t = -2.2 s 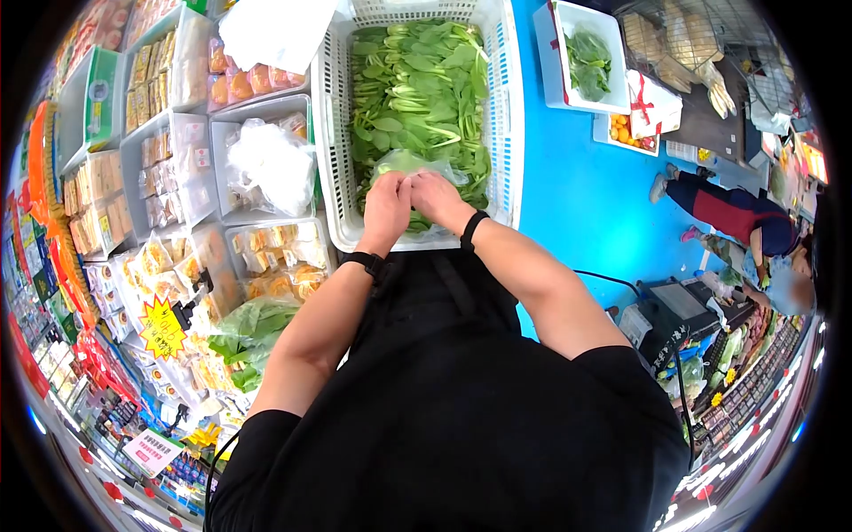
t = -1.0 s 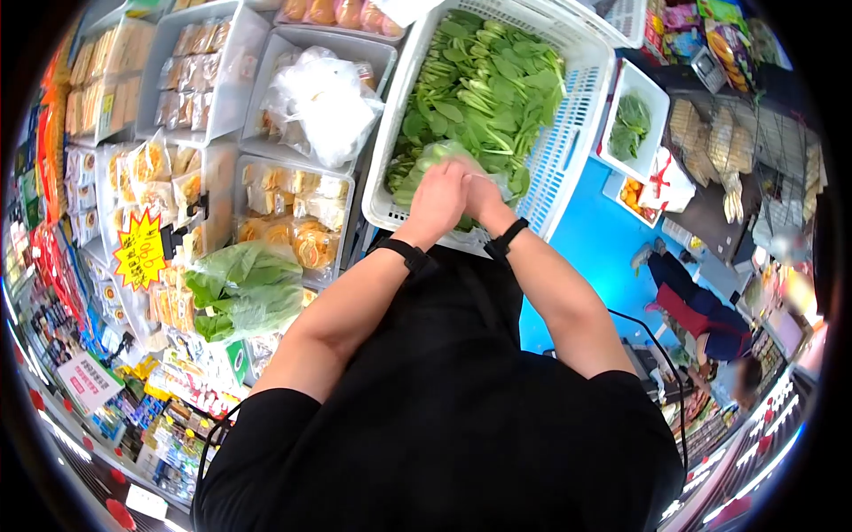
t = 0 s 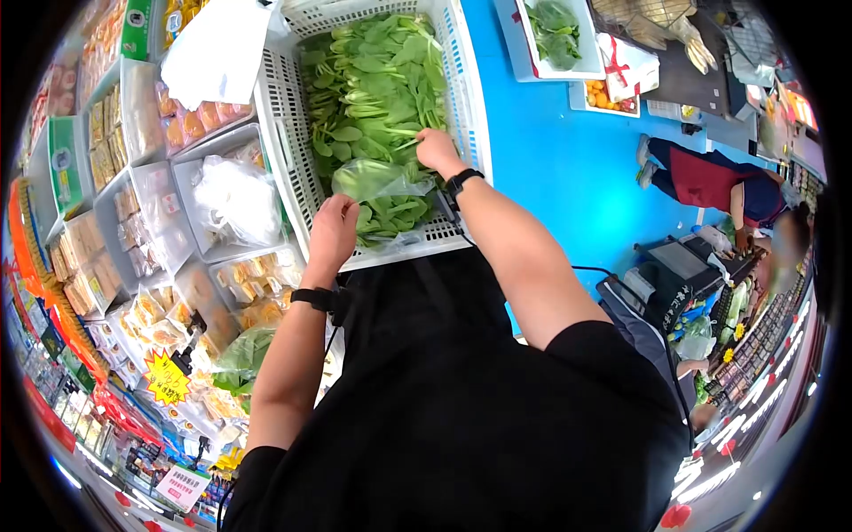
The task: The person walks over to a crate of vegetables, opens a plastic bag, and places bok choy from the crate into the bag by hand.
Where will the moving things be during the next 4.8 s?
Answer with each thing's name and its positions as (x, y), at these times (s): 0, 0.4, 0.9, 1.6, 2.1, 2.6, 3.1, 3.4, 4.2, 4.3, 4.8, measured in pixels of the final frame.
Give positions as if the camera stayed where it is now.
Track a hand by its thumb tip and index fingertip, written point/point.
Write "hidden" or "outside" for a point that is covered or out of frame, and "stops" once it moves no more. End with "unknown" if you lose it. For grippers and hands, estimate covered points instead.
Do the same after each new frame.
clear plastic bag of greens: (377, 193) (376, 193) (377, 194) (386, 225) (386, 225) (386, 225) (386, 225) (386, 225) (385, 197) (386, 197) (364, 198)
slender bok choy bunch: (429, 117) (432, 106) (433, 117) (420, 138) (421, 160) (428, 172) (426, 178) (429, 183) (443, 182) (435, 189) (399, 184)
left hand: (355, 203)/(350, 204) (338, 215)/(334, 215) (354, 204)/(349, 205) (399, 185)/(391, 168) (385, 192)/(369, 173) (386, 199)/(370, 171) (380, 200)/(372, 182) (372, 197)/(366, 178) (354, 180)/(349, 179) (357, 181)/(351, 180) (366, 228)/(337, 228)
right hand: (420, 141)/(416, 134) (417, 129)/(420, 117) (429, 137)/(454, 108) (411, 167)/(399, 148) (413, 179)/(401, 148) (420, 184)/(410, 157) (425, 192)/(410, 160) (422, 179)/(414, 168) (434, 181)/(430, 179) (427, 184)/(423, 184) (392, 183)/(389, 183)

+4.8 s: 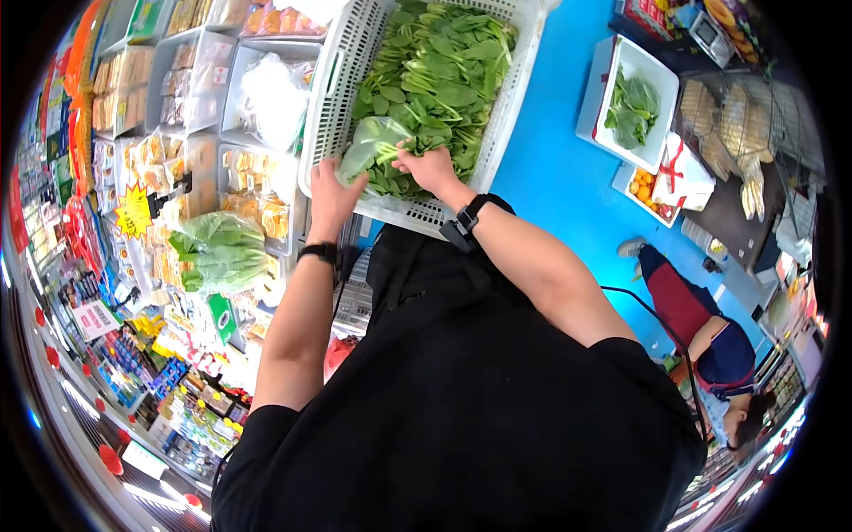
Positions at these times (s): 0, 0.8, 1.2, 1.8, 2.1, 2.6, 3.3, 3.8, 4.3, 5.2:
clear plastic bag of greens: (373, 149) (372, 151) (364, 152) (359, 154) (352, 159) (342, 160) (346, 156) (347, 154) (348, 160) (355, 151)
slender bok choy bunch: (407, 152) (365, 182) (364, 189) (367, 193) (366, 186) hidden hidden hidden hidden hidden
left hand: (360, 173)/(338, 161) (367, 211)/(371, 217) (363, 209)/(368, 215) (364, 213)/(367, 220) (358, 217)/(361, 225) (356, 207)/(358, 214) (354, 202)/(357, 209) (357, 205)/(359, 214) (342, 204)/(347, 211) (331, 199)/(340, 199)
right hand: (401, 147)/(399, 147) (365, 189)/(353, 175) (374, 194)/(350, 183) (372, 203)/(355, 191) (376, 194)/(362, 171) (362, 172)/(349, 159) (362, 184)/(364, 179) (363, 191)/(357, 179) (391, 222)/(397, 214) (406, 254)/(396, 241)

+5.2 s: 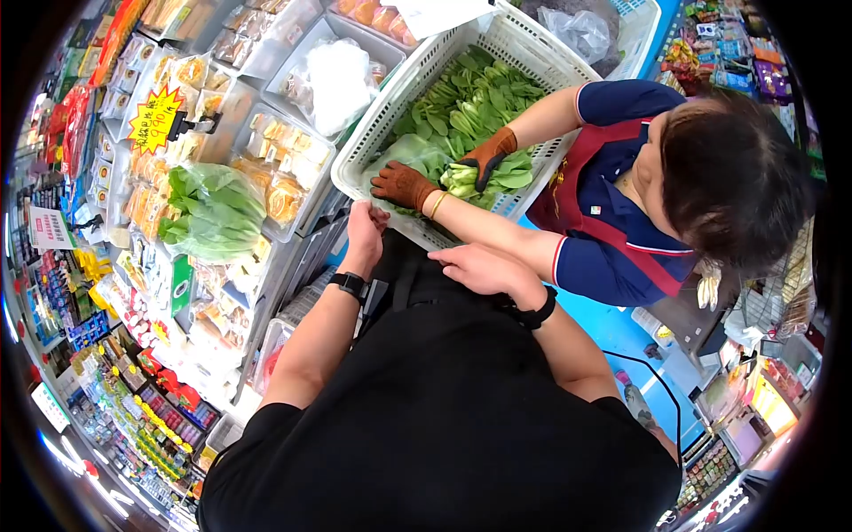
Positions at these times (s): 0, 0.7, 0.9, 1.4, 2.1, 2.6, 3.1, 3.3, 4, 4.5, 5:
clear plastic bag of greens: (406, 162) (397, 165) (391, 170) (386, 172) (388, 168) (394, 168) (402, 167) (407, 169) (405, 149) (392, 148) (399, 141)
left hand: (367, 198)/(374, 201) (371, 207)/(378, 206) (371, 205)/(378, 203) (374, 203)/(384, 202) (380, 208)/(386, 206) (382, 211)/(387, 207) (390, 219)/(386, 210) (388, 217)/(379, 206) (398, 156)/(391, 159) (390, 144)/(384, 150) (378, 140)/(373, 145)
right hand: (446, 268)/(434, 255) (444, 285)/(429, 262) (445, 284)/(430, 261) (447, 276)/(434, 253) (445, 272)/(432, 249) (447, 273)/(432, 250) (446, 268)/(431, 246) (447, 253)/(437, 235) (406, 177)/(402, 156) (401, 161)/(399, 144) (385, 164)/(386, 150)

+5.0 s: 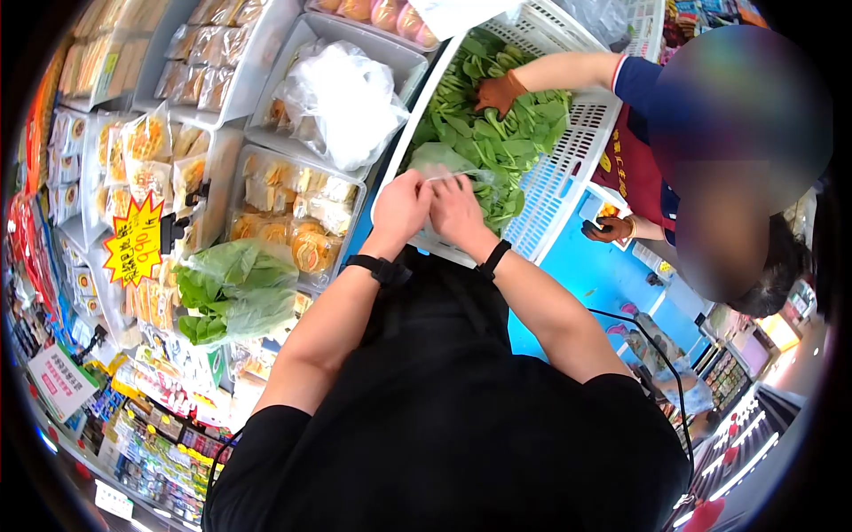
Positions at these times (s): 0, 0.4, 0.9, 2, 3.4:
clear plastic bag of greens: (450, 176) (457, 184) (475, 195) stops
broad-leaved bok choy: hidden hidden (501, 191) (524, 227) (495, 249)
left hand: (429, 181)/(421, 184) (415, 165)/(404, 171) (422, 194)/(412, 194) (467, 220)/(459, 215) (486, 249)/(492, 221)
right hand: (433, 199)/(428, 181) (465, 203)/(460, 190) (510, 187)/(515, 176) (552, 249)/(542, 245) (488, 266)/(493, 243)

